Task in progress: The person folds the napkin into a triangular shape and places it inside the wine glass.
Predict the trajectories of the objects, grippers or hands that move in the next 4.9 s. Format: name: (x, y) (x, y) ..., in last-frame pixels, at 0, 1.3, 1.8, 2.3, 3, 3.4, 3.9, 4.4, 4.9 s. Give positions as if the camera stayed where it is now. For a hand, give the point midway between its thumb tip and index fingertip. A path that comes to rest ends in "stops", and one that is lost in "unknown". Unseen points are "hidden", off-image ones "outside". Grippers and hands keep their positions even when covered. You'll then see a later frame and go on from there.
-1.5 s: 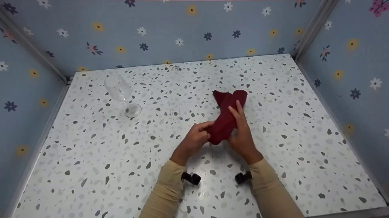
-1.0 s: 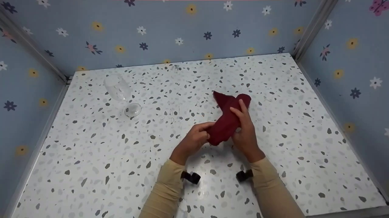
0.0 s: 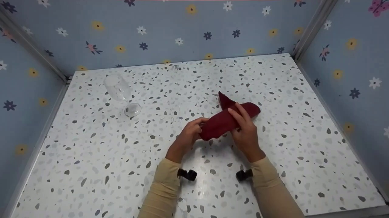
dark red cloth napkin: (229, 119) (230, 118) (234, 116) (237, 114) (236, 116) (236, 117) (236, 118) (233, 118) (231, 118)
left hand: (203, 124) (208, 120) (207, 120) (209, 120) (211, 122) (212, 122) (213, 123) (208, 124) (207, 124)

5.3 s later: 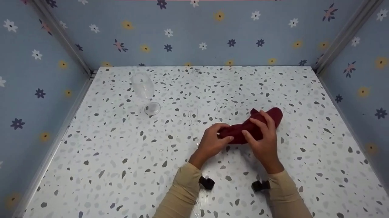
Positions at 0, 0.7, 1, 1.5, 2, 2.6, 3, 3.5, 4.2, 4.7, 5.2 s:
left hand: (227, 129) (228, 128) (228, 128) (224, 125) (220, 124) (216, 122) (210, 120) (201, 121) (188, 120) (180, 116) (166, 109)

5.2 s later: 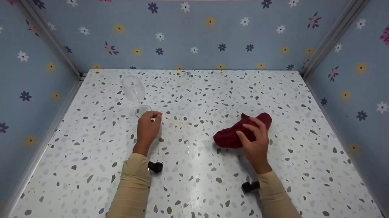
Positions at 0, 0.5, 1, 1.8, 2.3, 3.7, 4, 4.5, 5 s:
left hand: (157, 112) (150, 109) (142, 104) (130, 98) (129, 93) (127, 86) (127, 86) (129, 88) (134, 90)

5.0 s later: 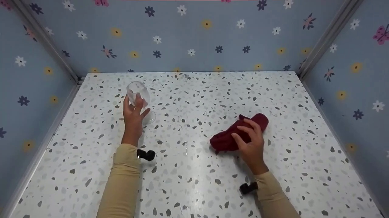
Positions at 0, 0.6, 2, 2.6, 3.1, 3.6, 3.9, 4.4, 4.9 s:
clear wine glass: (140, 100) (144, 103) (157, 105) (166, 105) (174, 106) (179, 106) (182, 108) (189, 109) (193, 110)
left hand: (132, 93) (136, 95) (149, 98) (159, 99) (168, 99) (172, 100) (175, 100) (181, 101) (186, 102)

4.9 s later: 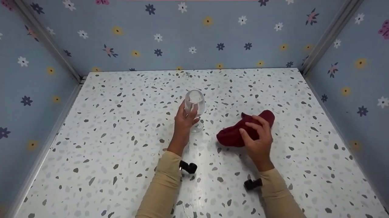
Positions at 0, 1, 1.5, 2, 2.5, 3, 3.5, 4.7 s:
dark red cloth napkin: (245, 130) (245, 129) (246, 130) (245, 130) (246, 130) (246, 129) (247, 125) (251, 111)
clear wine glass: (195, 108) (205, 111) (208, 113) stops
left hand: (187, 100) (198, 104) (204, 107) (206, 109) stops
right hand: (240, 124) (241, 124) (240, 124) (240, 124) (241, 123) (243, 120) (246, 115) (253, 100)

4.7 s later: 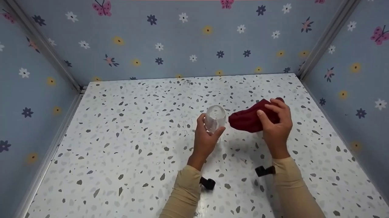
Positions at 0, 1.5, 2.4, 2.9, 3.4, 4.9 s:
dark red cloth napkin: (257, 116) (249, 103) (242, 98) (249, 93) (249, 89) (244, 89)
right hand: (258, 106) (252, 90) (236, 87) (231, 87) (224, 89) (213, 101)

